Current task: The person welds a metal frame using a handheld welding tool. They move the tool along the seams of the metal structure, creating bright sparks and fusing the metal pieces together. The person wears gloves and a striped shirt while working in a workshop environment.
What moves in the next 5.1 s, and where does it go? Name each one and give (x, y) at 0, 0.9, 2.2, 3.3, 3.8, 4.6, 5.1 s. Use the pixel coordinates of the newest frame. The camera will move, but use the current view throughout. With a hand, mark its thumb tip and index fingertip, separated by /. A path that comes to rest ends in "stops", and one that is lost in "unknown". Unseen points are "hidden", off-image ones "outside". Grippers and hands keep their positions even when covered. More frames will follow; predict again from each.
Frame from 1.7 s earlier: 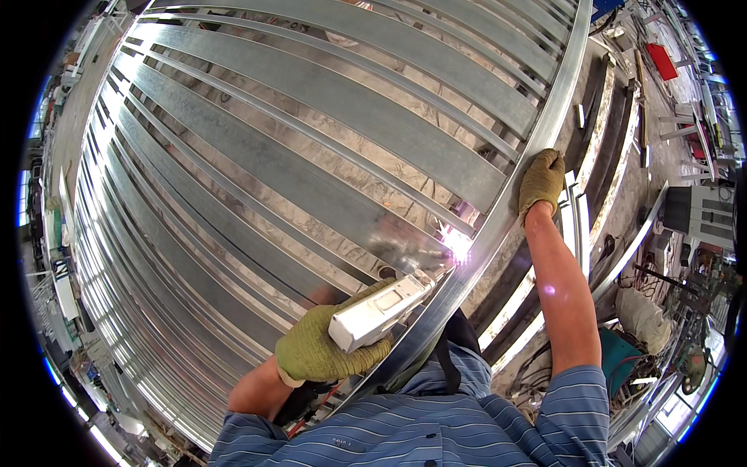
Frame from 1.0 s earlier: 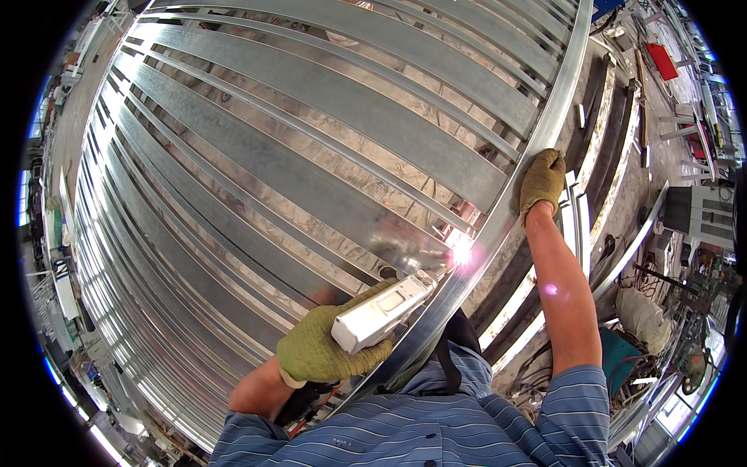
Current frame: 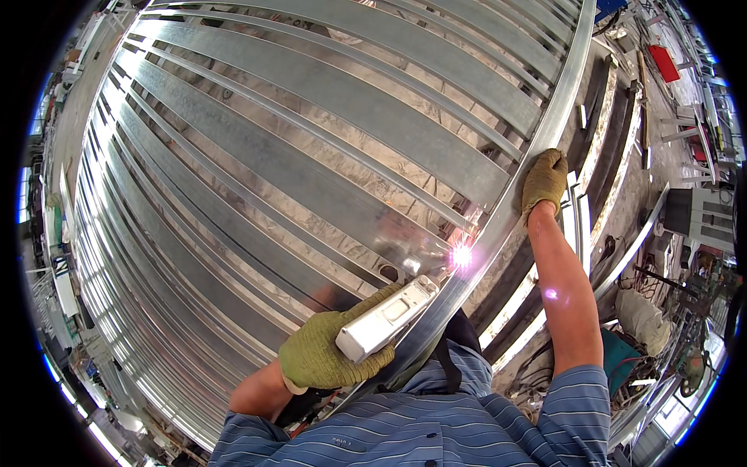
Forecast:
silver handheld laser welding gun: (386, 319) (387, 325) (380, 334) (376, 341) (374, 344) (370, 349) (368, 351)
left hand: (392, 356)/(393, 294) (391, 361)/(392, 300) (384, 371)/(384, 309) (381, 376)/(381, 315) (379, 376)/(380, 320) (374, 383)/(376, 323) (371, 383)/(371, 334)

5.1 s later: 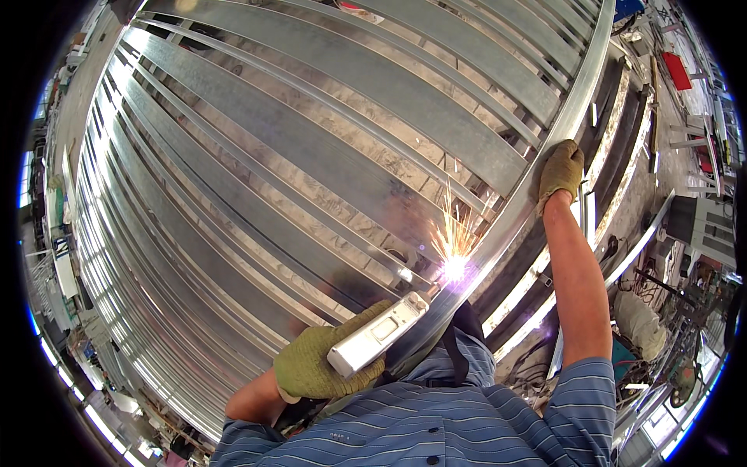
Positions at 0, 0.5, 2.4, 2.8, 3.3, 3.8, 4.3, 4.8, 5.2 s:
silver handheld laser welding gun: (378, 334) (376, 336) (410, 309) (408, 309) (405, 312) (402, 316) (398, 320) (395, 323) (393, 326)
left hand: (380, 367)/(382, 316) (377, 372)/(381, 311) (412, 342)/(415, 276) (410, 343)/(414, 280) (408, 350)/(412, 287) (408, 350)/(408, 301) (402, 356)/(404, 296) (399, 360)/(400, 299) (398, 364)/(399, 301)

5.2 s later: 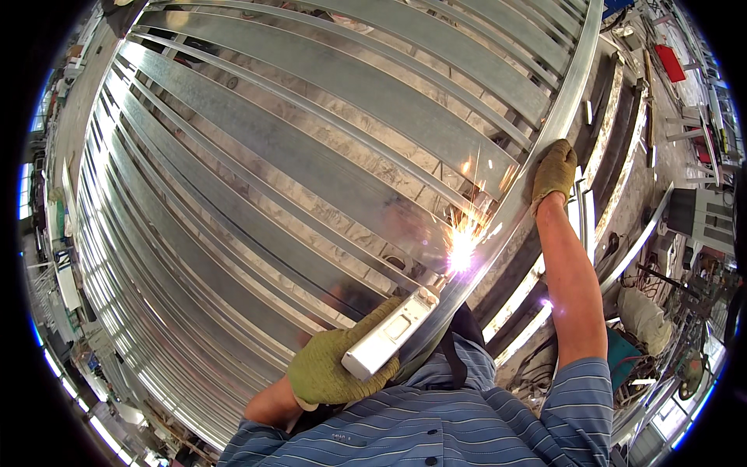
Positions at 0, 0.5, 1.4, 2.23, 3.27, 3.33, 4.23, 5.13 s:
silver handheld laser welding gun: (390, 332) (389, 336) (384, 344) (380, 348) (344, 345) (340, 344) (357, 338) (355, 341)
left hand: (395, 369)/(395, 307) (395, 372)/(393, 312) (387, 377)/(384, 324) (385, 381)/(382, 327) (357, 385)/(356, 337) (352, 382)/(353, 334) (363, 373)/(363, 330) (360, 377)/(364, 337)
right hand: (566, 139)/(552, 143) (566, 140)/(556, 143) (565, 139)/(556, 142) (567, 140)/(553, 145) (561, 170)/(549, 169) (555, 179)/(541, 178) (552, 184)/(543, 185) (552, 185)/(541, 185)

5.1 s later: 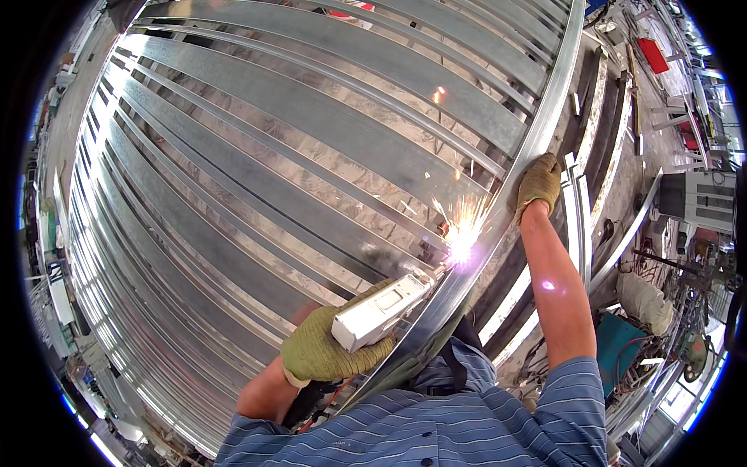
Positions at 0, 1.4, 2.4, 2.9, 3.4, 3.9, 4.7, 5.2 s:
silver handheld laser welding gun: (383, 309) (365, 341) (369, 335) (369, 336) (369, 338) (370, 343) (371, 348) (371, 351)
left hand: (390, 349)/(391, 304) (375, 377)/(372, 320) (378, 368)/(378, 320) (377, 370)/(379, 338) (376, 372)/(377, 327) (377, 378)/(377, 326) (376, 381)/(375, 329) (374, 386)/(374, 332)

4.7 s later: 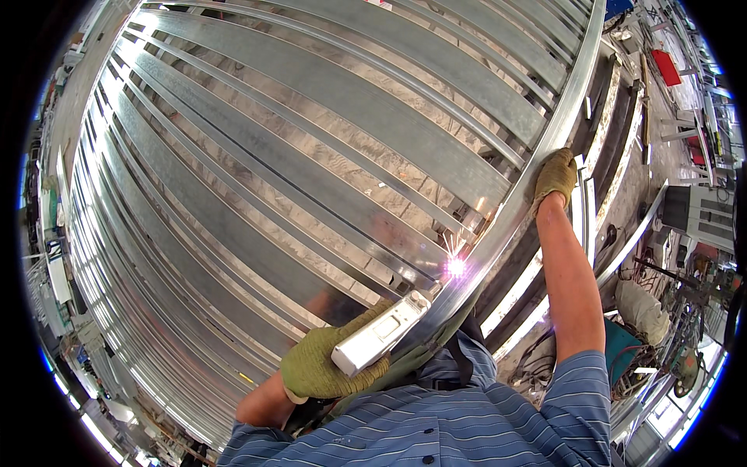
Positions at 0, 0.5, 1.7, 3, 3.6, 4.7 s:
silver handheld laser welding gun: (382, 333) (381, 335) (380, 344) (373, 352) (371, 354) (367, 357)
left hand: (384, 368)/(387, 314) (382, 372)/(386, 316) (380, 378)/(382, 322) (375, 383)/(376, 327) (371, 384)/(374, 328) (368, 390)/(367, 332)

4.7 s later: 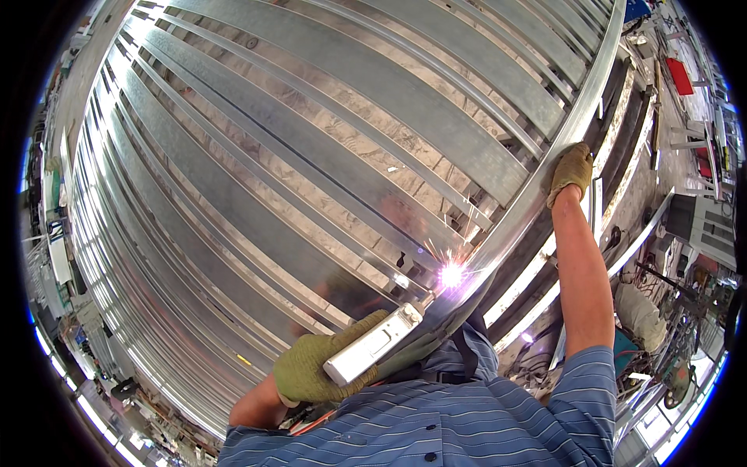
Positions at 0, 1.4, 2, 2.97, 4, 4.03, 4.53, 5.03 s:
silver handheld laser welding gun: (373, 343) (368, 347) (342, 364) (372, 292) (388, 294) stops
left hand: (373, 378)/(375, 317) (367, 379)/(369, 321) (352, 387)/(351, 335) (386, 334)/(383, 295) (399, 337)/(394, 294) stops
right hand: (580, 145)/(567, 146) (583, 143)/(568, 145) (579, 140)/(564, 143) (558, 170)/(545, 172) stops

